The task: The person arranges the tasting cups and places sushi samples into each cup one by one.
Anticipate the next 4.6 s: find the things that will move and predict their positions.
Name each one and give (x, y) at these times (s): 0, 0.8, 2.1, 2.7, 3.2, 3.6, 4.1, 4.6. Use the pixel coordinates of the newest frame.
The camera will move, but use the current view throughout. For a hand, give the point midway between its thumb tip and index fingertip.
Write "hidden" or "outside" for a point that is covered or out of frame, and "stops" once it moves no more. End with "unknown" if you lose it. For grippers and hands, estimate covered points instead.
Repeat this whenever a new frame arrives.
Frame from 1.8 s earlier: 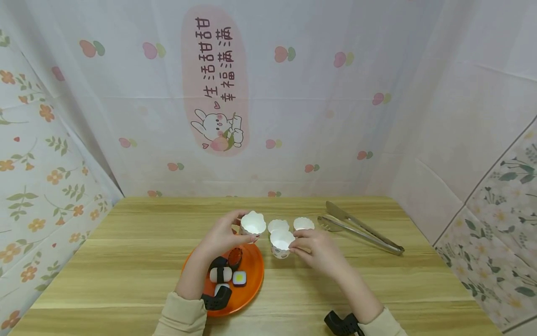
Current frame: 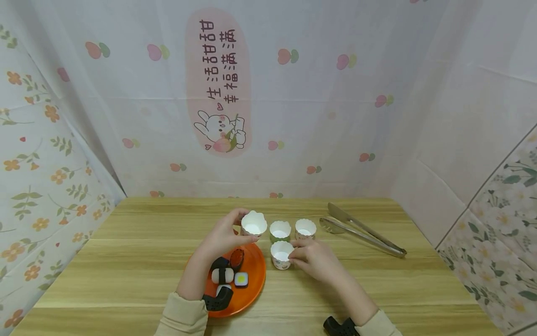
green paper cup: (254, 225) (256, 227) (259, 228) (262, 229) (263, 230) (265, 231) stops
pink patterned paper cup: (254, 235) (255, 237) (258, 237) (260, 239) (261, 240) stops
left hand: (258, 227) (259, 229) (263, 231) (266, 232) (267, 232) (269, 233) stops
right hand: (293, 262) (291, 261) (286, 245) (280, 237) (274, 241) (274, 244) stops

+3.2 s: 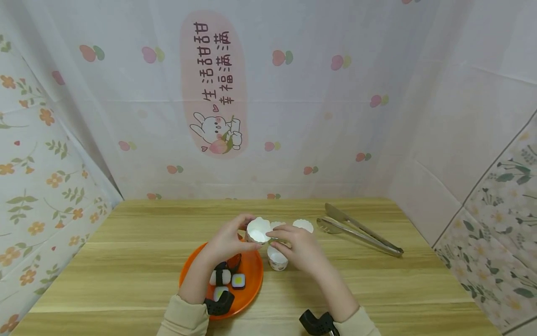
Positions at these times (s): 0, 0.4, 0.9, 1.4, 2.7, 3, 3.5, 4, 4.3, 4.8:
right hand: (270, 242) (270, 244) (272, 246) (272, 247) (273, 249) stops

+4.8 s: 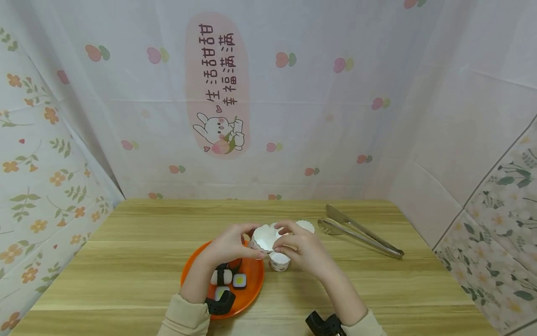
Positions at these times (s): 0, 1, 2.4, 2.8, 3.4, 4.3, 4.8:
green paper cup: (266, 238) (265, 238) (268, 235) (273, 232) (287, 231) (303, 238) (307, 245)
right hand: (277, 252) (278, 249) (282, 249) (289, 246) (302, 245) (320, 252) (322, 255)

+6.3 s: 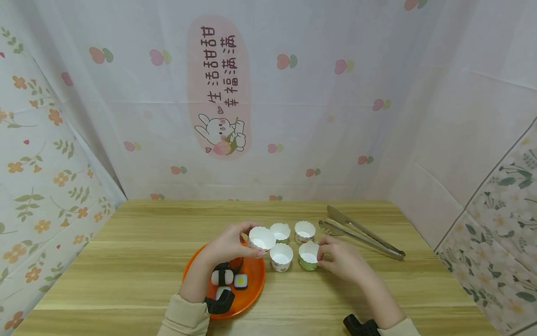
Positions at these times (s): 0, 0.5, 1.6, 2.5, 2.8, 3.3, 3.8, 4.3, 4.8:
right hand: (321, 265) (321, 265) (315, 254) (289, 252) (284, 253) (277, 252) stops

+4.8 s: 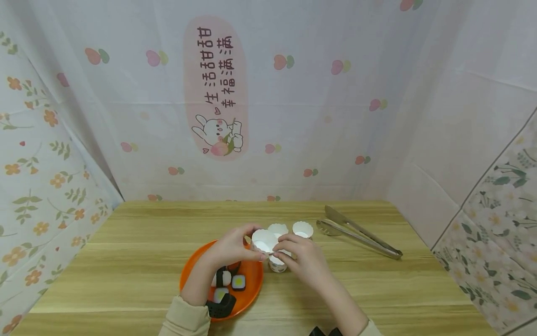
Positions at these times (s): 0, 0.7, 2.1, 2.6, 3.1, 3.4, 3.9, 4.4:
pink patterned paper cup: (264, 245) (267, 244) (281, 270) (284, 277) (283, 281) stops
left hand: (270, 246) (269, 244) (216, 240) (197, 245) (190, 252) (191, 255) (197, 260) (195, 265)
right hand: (276, 255) (279, 255) (294, 279) (298, 286) (297, 291) stops

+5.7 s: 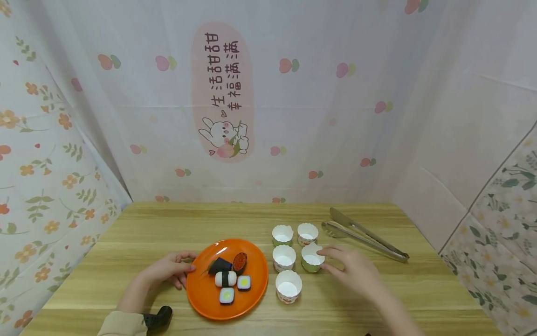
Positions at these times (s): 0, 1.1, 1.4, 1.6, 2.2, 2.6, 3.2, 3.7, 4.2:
metal tongs: (366, 236) (366, 236) (366, 236) (366, 236) (363, 236) (363, 236) (363, 237) (362, 231) (355, 226)
right hand: (322, 261) (359, 231) (364, 234) (368, 235) (370, 240) (370, 241) (370, 244) (368, 237) (359, 229)

